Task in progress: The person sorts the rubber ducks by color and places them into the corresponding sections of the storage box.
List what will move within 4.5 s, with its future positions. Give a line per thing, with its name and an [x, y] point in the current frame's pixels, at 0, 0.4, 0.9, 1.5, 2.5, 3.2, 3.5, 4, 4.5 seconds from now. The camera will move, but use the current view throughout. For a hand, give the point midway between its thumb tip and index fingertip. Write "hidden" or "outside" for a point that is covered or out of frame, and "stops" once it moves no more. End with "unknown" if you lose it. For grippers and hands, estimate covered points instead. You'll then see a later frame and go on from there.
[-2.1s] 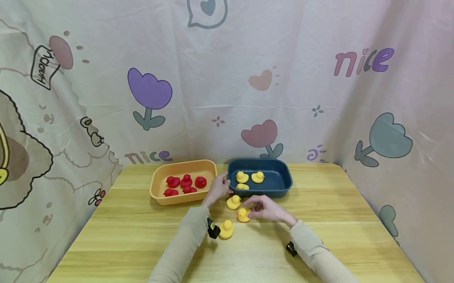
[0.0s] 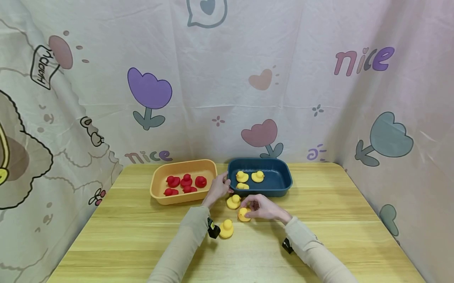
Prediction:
yellow rubber duck: [244, 215] [244, 213] [245, 208] [246, 197] [257, 182] [257, 183] stops
right hand: [238, 215] [239, 213] [240, 208] [243, 197] [255, 180] [252, 183] [253, 184] stops

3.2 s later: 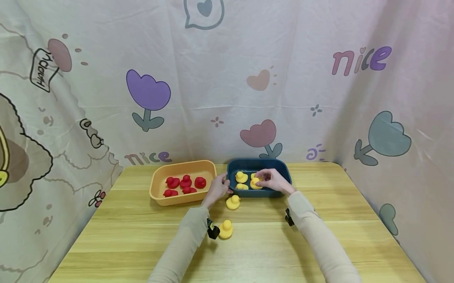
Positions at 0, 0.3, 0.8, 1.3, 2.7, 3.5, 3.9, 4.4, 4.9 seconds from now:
yellow rubber duck: [233, 203] [233, 203] [233, 203] [233, 203] [233, 203] [232, 205] [232, 205] [232, 209] [234, 214]
right hand: [252, 183] [252, 184] [252, 186] [252, 187] [242, 204] [236, 206] [233, 207] [231, 212] [231, 218]

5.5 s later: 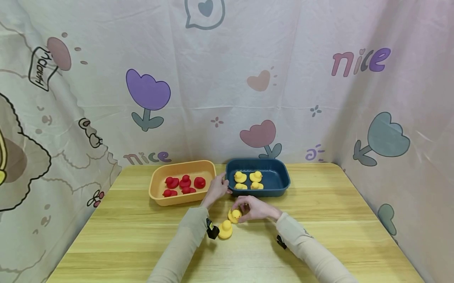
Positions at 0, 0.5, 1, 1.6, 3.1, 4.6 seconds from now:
yellow rubber duck: [235, 215] [235, 216] [238, 212] [247, 198] [270, 174] [269, 176]
right hand: [230, 220] [231, 220] [234, 215] [245, 201] [267, 175] [266, 172]

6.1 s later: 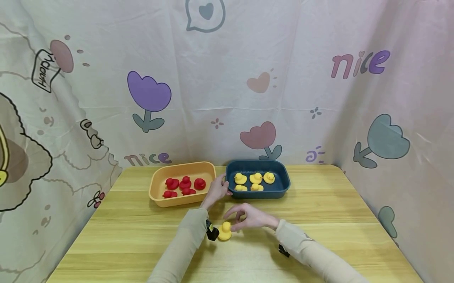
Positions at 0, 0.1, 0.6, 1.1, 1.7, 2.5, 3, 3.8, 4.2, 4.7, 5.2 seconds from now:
yellow rubber duck: [225, 231] [225, 231] [225, 231] [226, 230] [237, 210] [259, 183] [271, 179] [273, 182] stops
right hand: [222, 227] [221, 228] [220, 231] [222, 230] [235, 210] [258, 183] [270, 178] [272, 182] stops

